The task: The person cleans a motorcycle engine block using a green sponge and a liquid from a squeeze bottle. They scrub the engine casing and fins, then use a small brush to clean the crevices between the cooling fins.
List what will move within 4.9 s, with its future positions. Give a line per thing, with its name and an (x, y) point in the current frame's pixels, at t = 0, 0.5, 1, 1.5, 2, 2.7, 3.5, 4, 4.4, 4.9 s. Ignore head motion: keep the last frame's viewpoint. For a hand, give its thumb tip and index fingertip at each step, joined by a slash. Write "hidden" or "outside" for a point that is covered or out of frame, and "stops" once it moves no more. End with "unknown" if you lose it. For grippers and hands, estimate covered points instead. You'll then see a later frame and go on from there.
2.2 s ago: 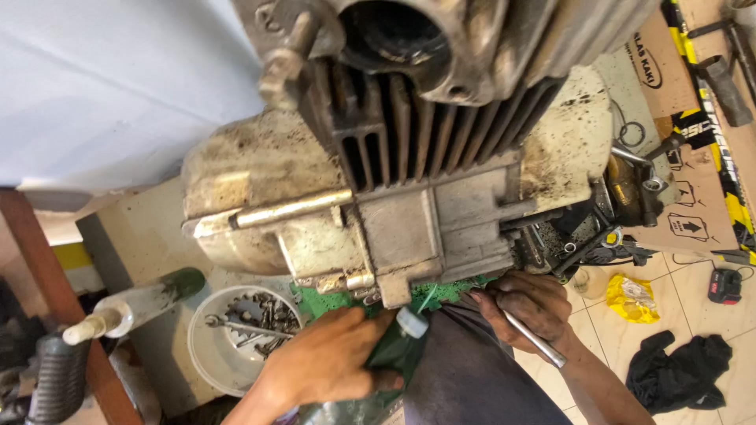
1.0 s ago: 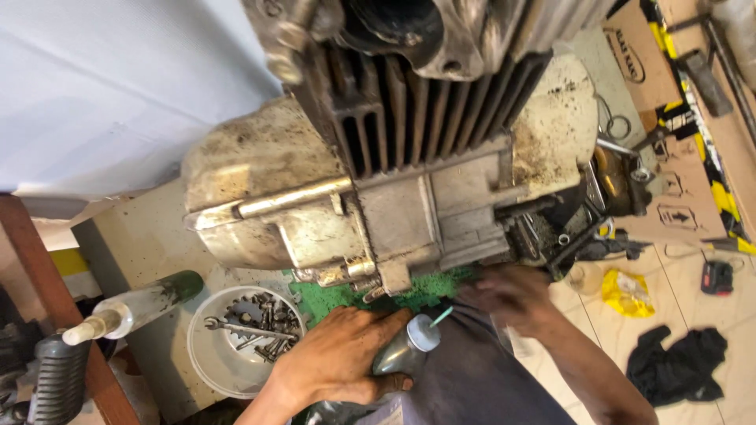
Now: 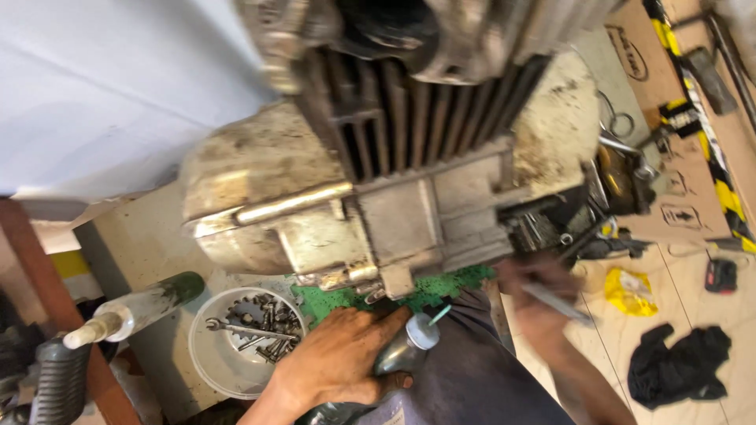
clear plastic squeeze bottle with blue cap and green nozzle: (387, 366) (387, 361) (386, 355) (377, 368) (380, 363) (377, 364) (378, 366) (379, 365) (375, 376) (364, 380)
small white-handled brush: (546, 297) (479, 330) (490, 323) (523, 326) (487, 336) (462, 334) (505, 327) (490, 340) (472, 343) (476, 335)
left hand: (404, 387)/(403, 311) (403, 384)/(405, 313) (404, 372)/(404, 307) (407, 370)/(389, 337) (406, 373)/(398, 301) (401, 383)/(390, 305) (405, 371)/(389, 315) (407, 380)/(406, 305) (383, 419)/(401, 325) (371, 418)/(388, 329)
right hand: (506, 267)/(516, 271) (451, 292)/(471, 302) (466, 284)/(476, 302) (490, 285)/(505, 302) (456, 288)/(469, 296) (430, 294)/(443, 300) (465, 288)/(481, 298) (459, 289)/(477, 301) (444, 290)/(464, 308) (450, 285)/(472, 309)

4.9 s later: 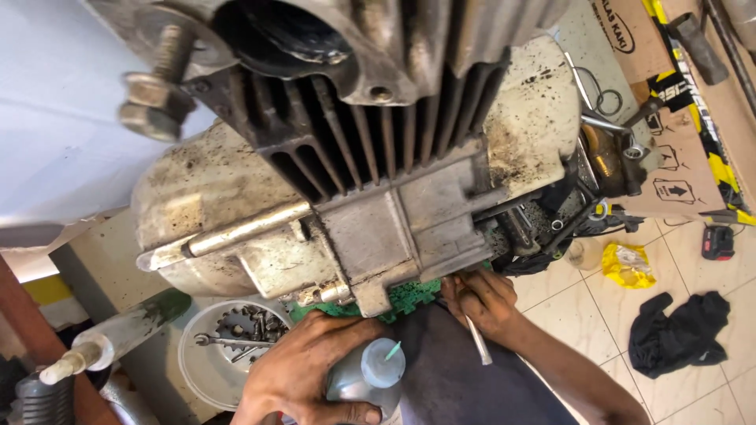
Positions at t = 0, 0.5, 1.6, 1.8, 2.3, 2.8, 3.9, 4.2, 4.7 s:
clear plastic squeeze bottle with blue cap and green nozzle: (358, 384) (366, 382) (366, 376) (362, 379) (269, 423) (191, 420) (107, 304) (119, 296) (107, 303)
small white-handled brush: (472, 327) (474, 326) (541, 269) (552, 268) (573, 299) (503, 366) (551, 288) (539, 264) (583, 227)
left hand: (367, 422)/(381, 329) (379, 421)/(391, 332) (381, 415)/(389, 323) (376, 419)/(381, 323) (276, 419)/(255, 374) (239, 413)/(144, 389) (140, 284)/(55, 294) (147, 282)/(33, 309) (304, 318)/(295, 320)
right hand: (444, 277)/(468, 300) (446, 287)/(447, 286) (491, 248)/(506, 263) (500, 226)/(513, 246) (532, 244)/(543, 258) (454, 358)/(449, 335) (548, 351)/(553, 296) (537, 283)/(546, 267) (581, 236)/(606, 224)

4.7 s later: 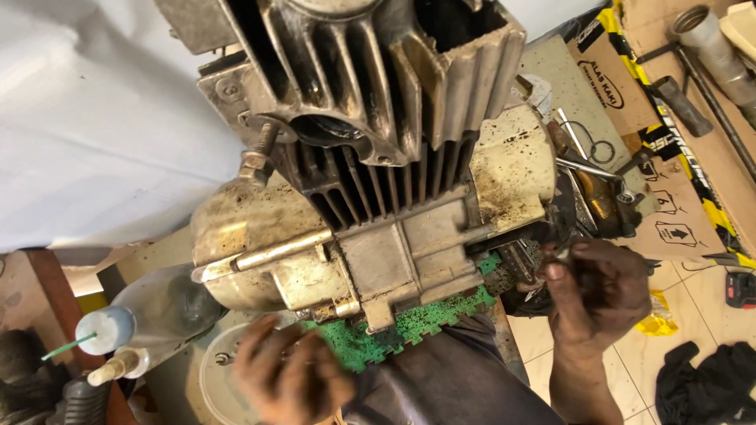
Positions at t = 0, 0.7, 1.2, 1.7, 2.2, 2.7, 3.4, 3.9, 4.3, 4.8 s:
left hand: (318, 332)/(310, 333) (415, 341)/(418, 328) (448, 331)/(452, 297) (430, 336)/(435, 327) (387, 330)/(369, 336) (399, 332)/(389, 334) (408, 321)/(359, 312) (394, 323)/(370, 323) (338, 343)/(331, 348) (232, 331)/(227, 320)
right hand: (560, 263)/(581, 252) (575, 261)/(575, 250) (484, 262)/(488, 258) (460, 263)/(473, 250) (464, 307)/(503, 300) (473, 289)/(466, 285) (465, 292)/(487, 281) (464, 291)/(486, 289) (516, 271)/(515, 277) (545, 211)/(573, 169)

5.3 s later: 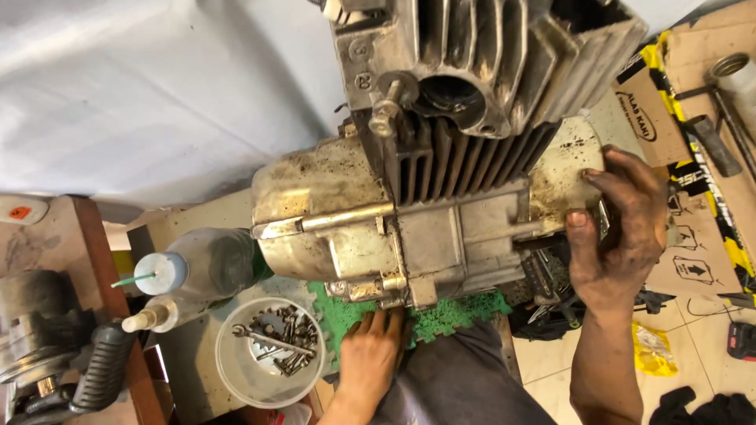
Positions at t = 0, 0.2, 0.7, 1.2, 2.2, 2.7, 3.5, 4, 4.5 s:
small white-handled brush: hidden hidden hidden hidden (515, 341) (516, 294) (513, 286) (551, 309) (532, 280)
left hand: (400, 330)/(399, 311) (403, 339)/(404, 323) (408, 336)/(408, 337) (422, 325)/(440, 307) (462, 350)/(460, 333) (464, 330)/(447, 313) (461, 333)/(450, 313) (463, 333)/(450, 323) (463, 349)/(454, 320)
right hand: (574, 205)/(592, 174) (578, 226)/(594, 196) (574, 284)/(577, 276) (541, 274)/(538, 264) (472, 340)/(473, 330) (525, 290)/(546, 283) (510, 288)/(528, 278) (564, 302)/(575, 297) (528, 289)/(540, 278)

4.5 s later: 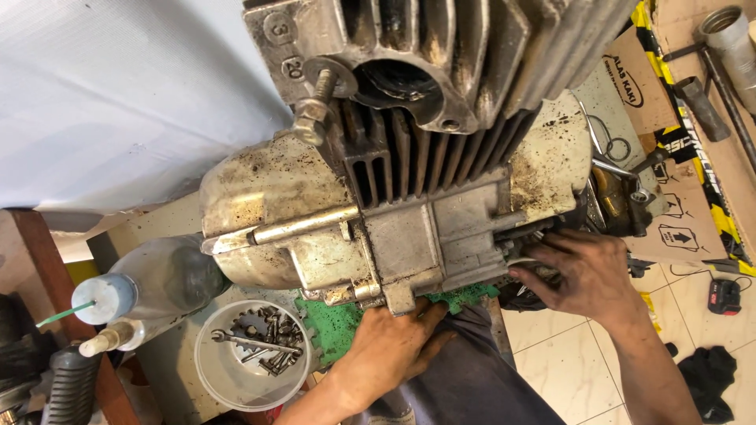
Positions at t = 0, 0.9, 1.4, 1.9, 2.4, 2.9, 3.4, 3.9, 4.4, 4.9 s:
small white-handled brush: (520, 261) (521, 265) (534, 272) (532, 264) (518, 281) (503, 300) (476, 293) stops
left hand: (451, 340)/(441, 309) (452, 344)/(449, 311) (453, 336)/(448, 304) (455, 331)/(443, 305) (456, 340)/(449, 313) (452, 341)/(447, 316) (454, 350)/(451, 324) (453, 357)/(451, 330) (449, 358)/(448, 332) (441, 354)/(440, 327)
right hand: (516, 270)/(528, 257) (523, 272)/(526, 260) (554, 266)/(562, 260) (547, 267)/(563, 254) (501, 293)/(516, 280) (529, 308)/(543, 292) (485, 300)/(496, 287) stops

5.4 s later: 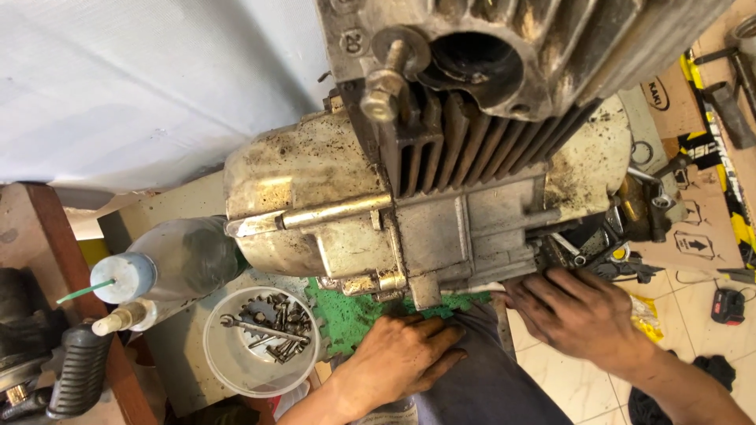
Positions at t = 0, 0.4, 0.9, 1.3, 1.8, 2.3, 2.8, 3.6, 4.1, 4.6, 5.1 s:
small white-handled brush: (487, 288) (476, 291) (488, 289) (476, 304) (495, 300) (469, 299) (477, 294) (513, 297) (498, 294) (499, 294) (483, 294)
left hand: (460, 359)/(459, 335) (460, 361)/(461, 337) (463, 360)/(462, 338) (454, 359)/(454, 336) (459, 362)/(455, 343) (456, 364)/(451, 344) (459, 367)/(455, 346) (463, 366)/(459, 348) (462, 369)/(460, 350) (445, 347)/(442, 335) (426, 339)/(439, 318)
right hand: (508, 303)/(514, 280) (499, 301)/(501, 279) (497, 299)/(510, 275) (496, 307)/(500, 291) (515, 306)/(527, 289) (479, 312)/(494, 296) (485, 304)/(499, 294) (527, 305)/(542, 283) (510, 303)/(525, 287) (508, 304)/(524, 285) (491, 298)/(504, 280)

